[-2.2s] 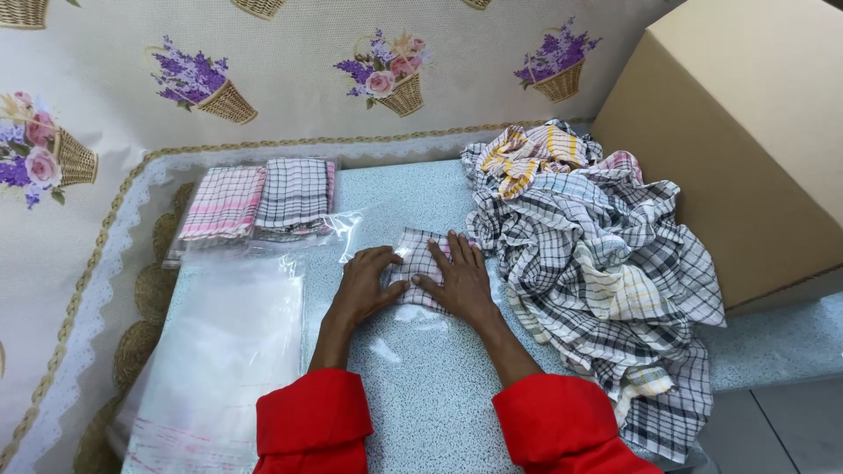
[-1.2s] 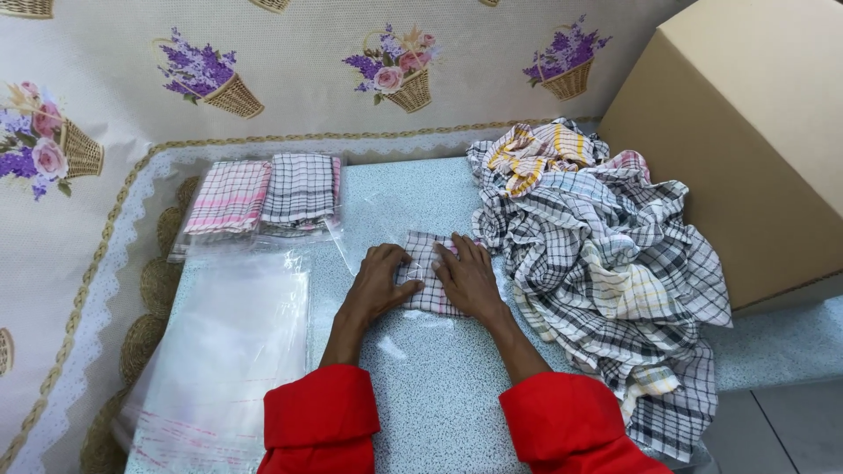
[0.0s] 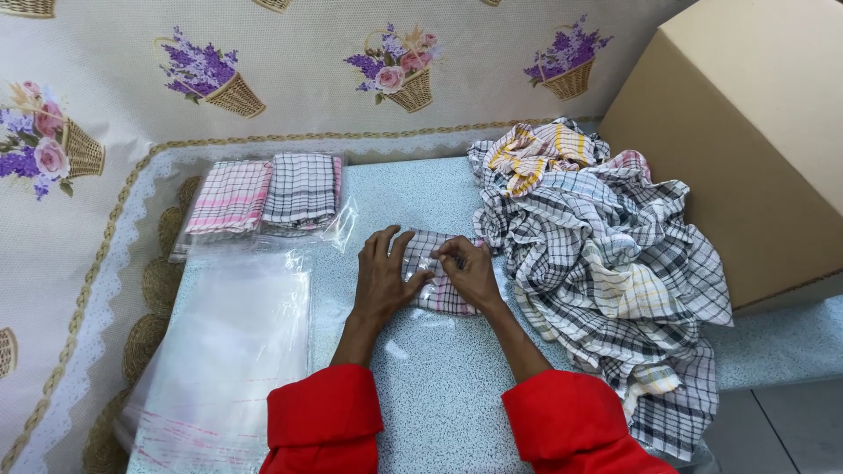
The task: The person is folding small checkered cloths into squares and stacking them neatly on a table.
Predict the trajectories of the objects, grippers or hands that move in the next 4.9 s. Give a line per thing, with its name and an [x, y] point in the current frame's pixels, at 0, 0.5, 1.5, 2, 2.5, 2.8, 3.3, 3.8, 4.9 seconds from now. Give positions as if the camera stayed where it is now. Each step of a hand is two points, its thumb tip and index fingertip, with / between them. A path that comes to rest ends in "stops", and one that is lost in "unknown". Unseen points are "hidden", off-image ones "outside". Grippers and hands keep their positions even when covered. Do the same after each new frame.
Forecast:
folded checkered cloth with pink stripe: [439, 273] [442, 272] [444, 292] [450, 305] [445, 301] [431, 294] [432, 285] [433, 282] [435, 273]
left hand: [428, 273]/[412, 234] [435, 274]/[422, 241] [386, 241]/[388, 238] [387, 240]/[390, 236] [394, 244]/[393, 238] [403, 250]/[404, 245] [395, 245]/[399, 240] stops
right hand: [441, 256]/[438, 254] [440, 250]/[445, 255] [429, 264]/[427, 242] [423, 291]/[422, 263] [432, 278]/[424, 268] [417, 270]/[410, 262] [419, 258]/[423, 238] [407, 261]/[409, 258] [404, 269]/[408, 240]

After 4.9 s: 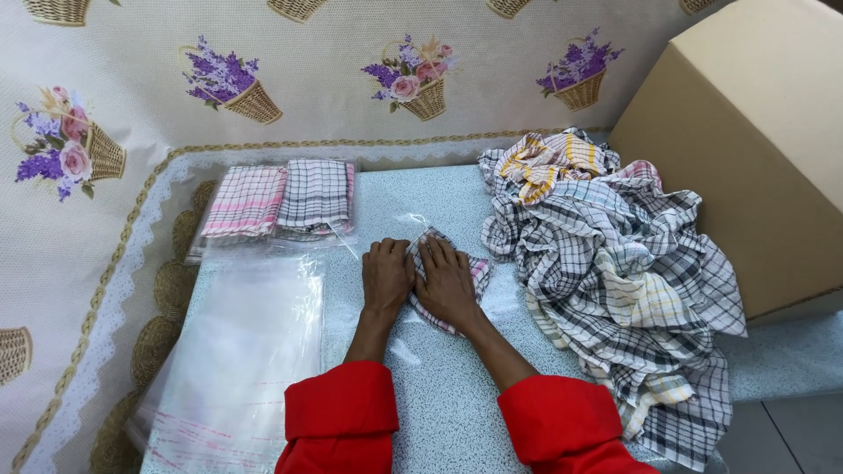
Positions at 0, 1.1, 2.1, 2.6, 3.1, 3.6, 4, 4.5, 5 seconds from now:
folded checkered cloth with pink stripe: [447, 279] [447, 278] [443, 272] [443, 272] [445, 271] [442, 270] [434, 262] [428, 251] [432, 250]
left hand: [410, 255]/[408, 246] [405, 255]/[406, 251] [393, 256]/[395, 247] [393, 259]/[392, 244] [395, 256]/[397, 246] [395, 255]/[401, 244] [399, 252]/[395, 240] [375, 249]/[377, 236] [384, 256]/[391, 244]
right hand: [416, 275]/[420, 246] [417, 284]/[414, 257] [411, 280]/[405, 257] [411, 279]/[411, 255] [415, 272]/[415, 253] [415, 274]/[413, 250] [409, 262]/[406, 239] [394, 254]/[403, 228] [395, 257]/[412, 227]

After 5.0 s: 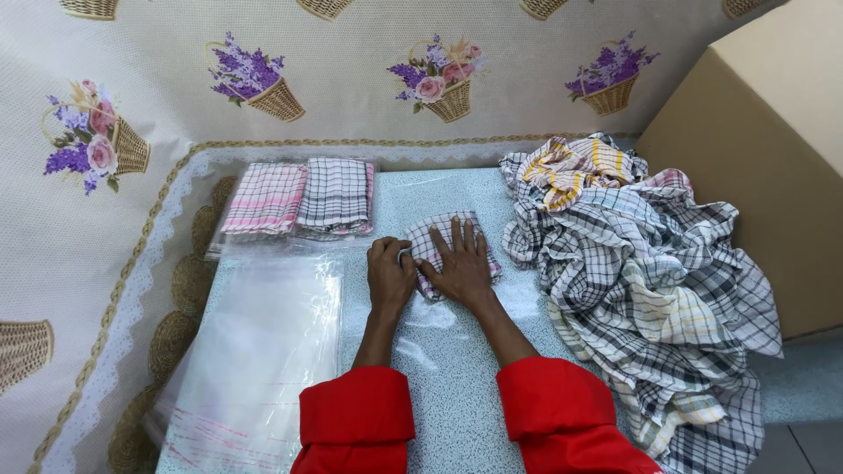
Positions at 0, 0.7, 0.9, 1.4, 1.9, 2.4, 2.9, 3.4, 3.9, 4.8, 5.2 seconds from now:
folded checkered cloth with pink stripe: [452, 254] [452, 252] [452, 248] [445, 233] [440, 217] [465, 261] [456, 250] [455, 245] [455, 244] [417, 219] [440, 241]
clear plastic bag: [447, 246] [449, 248] [449, 248] [443, 245] [437, 240] [455, 262] [453, 261] [453, 260] [454, 258] [421, 230] [439, 255]
left hand: [403, 258]/[410, 246] [402, 259]/[410, 246] [400, 254]/[407, 242] [400, 253]/[406, 243] [398, 251]/[404, 241] [390, 246]/[394, 236] [393, 248]/[397, 238] [395, 249]/[400, 240] [412, 226]/[405, 234] [375, 212]/[376, 217] [408, 218]/[395, 215]
right hand: [415, 260]/[432, 230] [420, 252]/[431, 228] [420, 247]/[431, 224] [408, 233]/[425, 209] [404, 222]/[419, 197] [430, 271]/[440, 240] [420, 257]/[432, 228] [421, 252]/[431, 224] [421, 247]/[430, 221] [420, 262]/[423, 263] [458, 212]/[463, 227]

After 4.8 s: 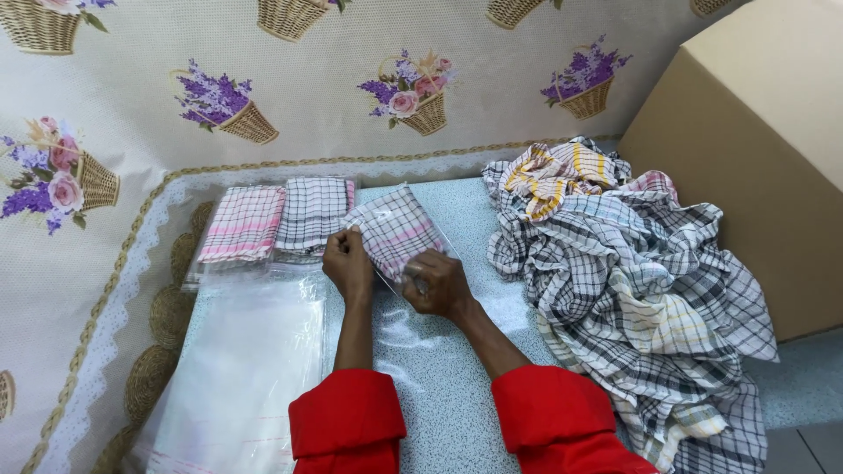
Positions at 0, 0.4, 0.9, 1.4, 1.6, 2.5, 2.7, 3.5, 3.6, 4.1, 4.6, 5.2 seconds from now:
folded checkered cloth with pink stripe: [398, 234] [420, 255] [423, 254] [422, 256] [422, 257] [431, 246] [426, 235] [327, 218] [325, 218] stops
clear plastic bag: [403, 245] [419, 269] [426, 269] [425, 270] [427, 272] [431, 262] [424, 250] [324, 227] [322, 226] [317, 222] [327, 222] [327, 222]
left hand: [354, 230]/[356, 234] [389, 233]/[376, 231] [421, 253]/[408, 234] [426, 254]/[408, 233] [422, 256]/[409, 234] [402, 261]/[390, 259] [398, 244]/[387, 242] [388, 265]/[352, 233] [363, 254]/[346, 234] [370, 231]/[337, 230] [388, 225]/[376, 224] [472, 261]/[470, 260]
right hand: [403, 279]/[407, 279] [436, 226]/[444, 241] [423, 250]/[422, 232] [419, 254]/[422, 234] [421, 249]/[422, 233] [415, 260]/[438, 224] [431, 239]/[446, 217] [434, 240]/[441, 229] [433, 240]/[440, 230] [433, 240]/[439, 231] [447, 228]/[443, 226] [492, 241]/[494, 232]

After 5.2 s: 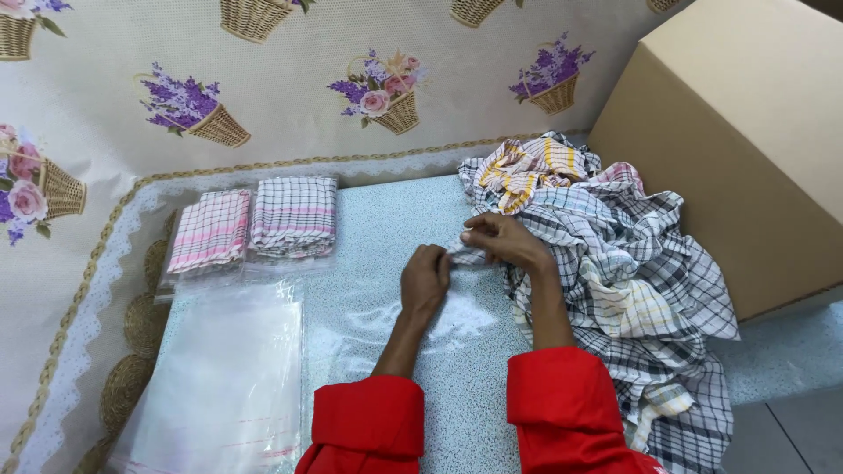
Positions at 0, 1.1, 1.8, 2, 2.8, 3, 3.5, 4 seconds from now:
white checkered cloth with dark stripes: [482, 253] [421, 279] [429, 296] [428, 296] [433, 268] [448, 259] [427, 257] [409, 275]
left hand: [448, 258]/[447, 258] [402, 223]/[394, 225] [407, 228]/[417, 235] [406, 223]/[413, 221] [375, 215]/[377, 211] [372, 235]/[382, 218] [329, 252]/[337, 235] [299, 247]/[308, 232]
right hand: [466, 237]/[469, 229] [425, 224]/[412, 235] [431, 238]/[428, 244] [429, 259]/[439, 266] [461, 223]/[467, 200] [498, 188]/[496, 161] [500, 184]/[494, 156] [503, 192]/[494, 164]

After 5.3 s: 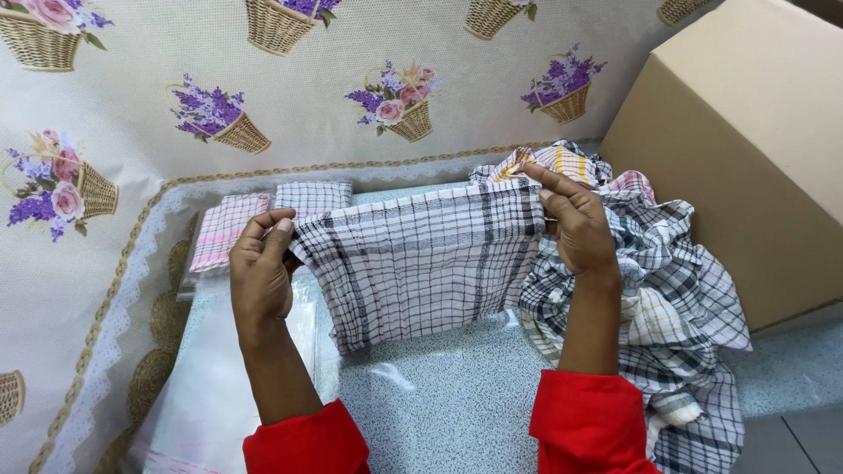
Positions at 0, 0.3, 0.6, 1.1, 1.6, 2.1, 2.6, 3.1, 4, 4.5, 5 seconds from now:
white checkered cloth with dark stripes: [424, 263] [426, 262] [431, 263] [432, 267] [445, 288] [436, 303] [416, 310] [413, 304] [471, 264] [493, 257] [475, 261]
left hand: [288, 221]/[290, 212] [291, 223]/[293, 207] [311, 233]/[300, 209] [309, 228]/[303, 213] [459, 235]/[444, 214] [425, 225]/[436, 219] [409, 227]/[432, 227] [404, 229]/[426, 225] [457, 259]/[463, 251] [460, 280]/[462, 239] [415, 246]/[413, 231]
right hand: [538, 193]/[526, 158] [538, 192]/[531, 155] [544, 190]/[538, 158] [545, 184]/[542, 165] [499, 204]/[485, 192] [459, 223]/[447, 193] [427, 265]/[417, 251] [432, 259]/[425, 267] [508, 192]/[506, 204] [575, 183]/[570, 196] [564, 171]/[558, 175]

